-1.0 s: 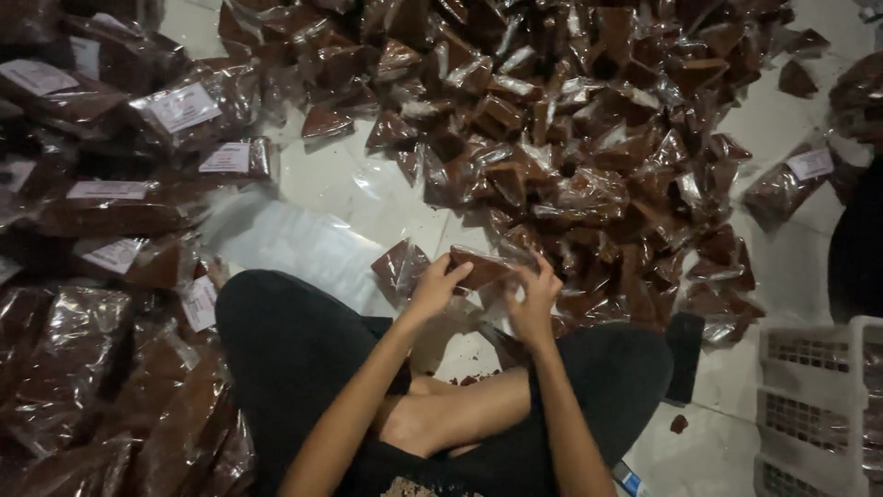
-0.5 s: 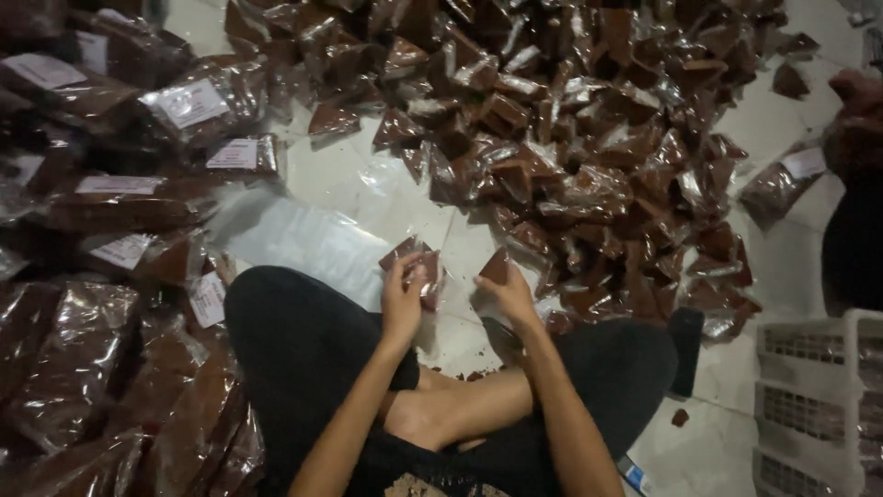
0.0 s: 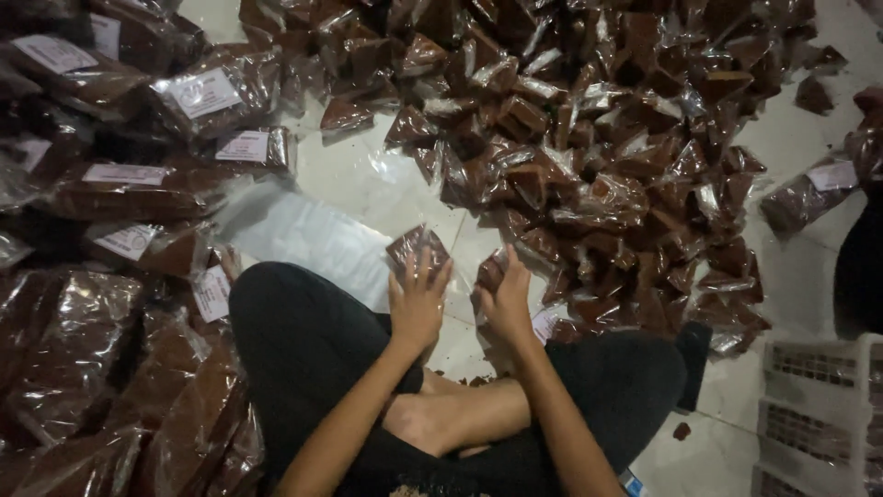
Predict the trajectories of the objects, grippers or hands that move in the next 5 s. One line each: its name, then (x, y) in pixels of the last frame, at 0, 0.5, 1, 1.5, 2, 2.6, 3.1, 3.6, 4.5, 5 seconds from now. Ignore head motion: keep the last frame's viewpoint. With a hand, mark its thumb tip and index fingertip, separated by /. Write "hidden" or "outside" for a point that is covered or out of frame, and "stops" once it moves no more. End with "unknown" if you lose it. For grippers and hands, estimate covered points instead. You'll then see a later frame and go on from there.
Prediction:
clear plastic bag of brown wedges: (418, 260) (432, 267) (413, 259) (414, 253) (414, 253) (409, 254) (408, 239) (431, 232) (442, 251) (412, 240)
wrapped brown wedge: (491, 273) (471, 304) hidden hidden hidden hidden hidden hidden hidden hidden
wrapped brown wedge: hidden hidden hidden (499, 223) (491, 268) (422, 286) hidden hidden hidden hidden
wrapped brown wedge: hidden hidden hidden (532, 253) (538, 261) (488, 278) (464, 289) hidden hidden hidden
left hand: (442, 297)/(449, 261) (451, 309)/(445, 309) (465, 322)/(466, 312) (516, 250)/(519, 216) (493, 250)/(493, 254) (479, 332)/(453, 277) (468, 308)/(462, 272) (447, 303)/(445, 261) (478, 310)/(489, 282) (448, 298)/(463, 265)
right hand: (477, 290)/(510, 245) (473, 288)/(467, 289) (459, 316)/(452, 287) (511, 270)/(535, 244) (535, 261)/(540, 252) (471, 295)/(497, 263) (455, 295)/(470, 278) (473, 304)/(471, 297) (540, 327)/(535, 302) (545, 314)/(547, 311)

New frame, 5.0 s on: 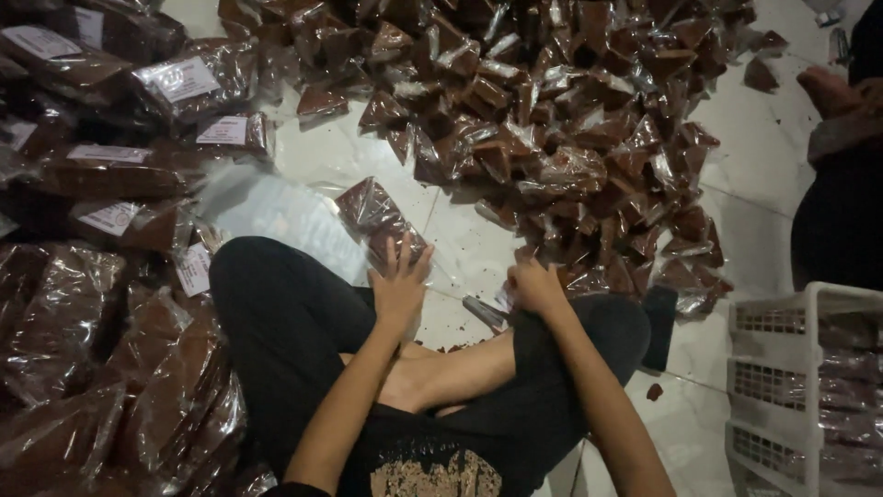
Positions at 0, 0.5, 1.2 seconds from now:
white printed paper label: (508, 293) (505, 285) (423, 258)
left hand: (418, 280)/(431, 246) (421, 277)/(431, 244) (443, 290)/(439, 283)
right hand: (512, 291)/(514, 288) (519, 274)/(521, 267) (449, 280)/(448, 272)

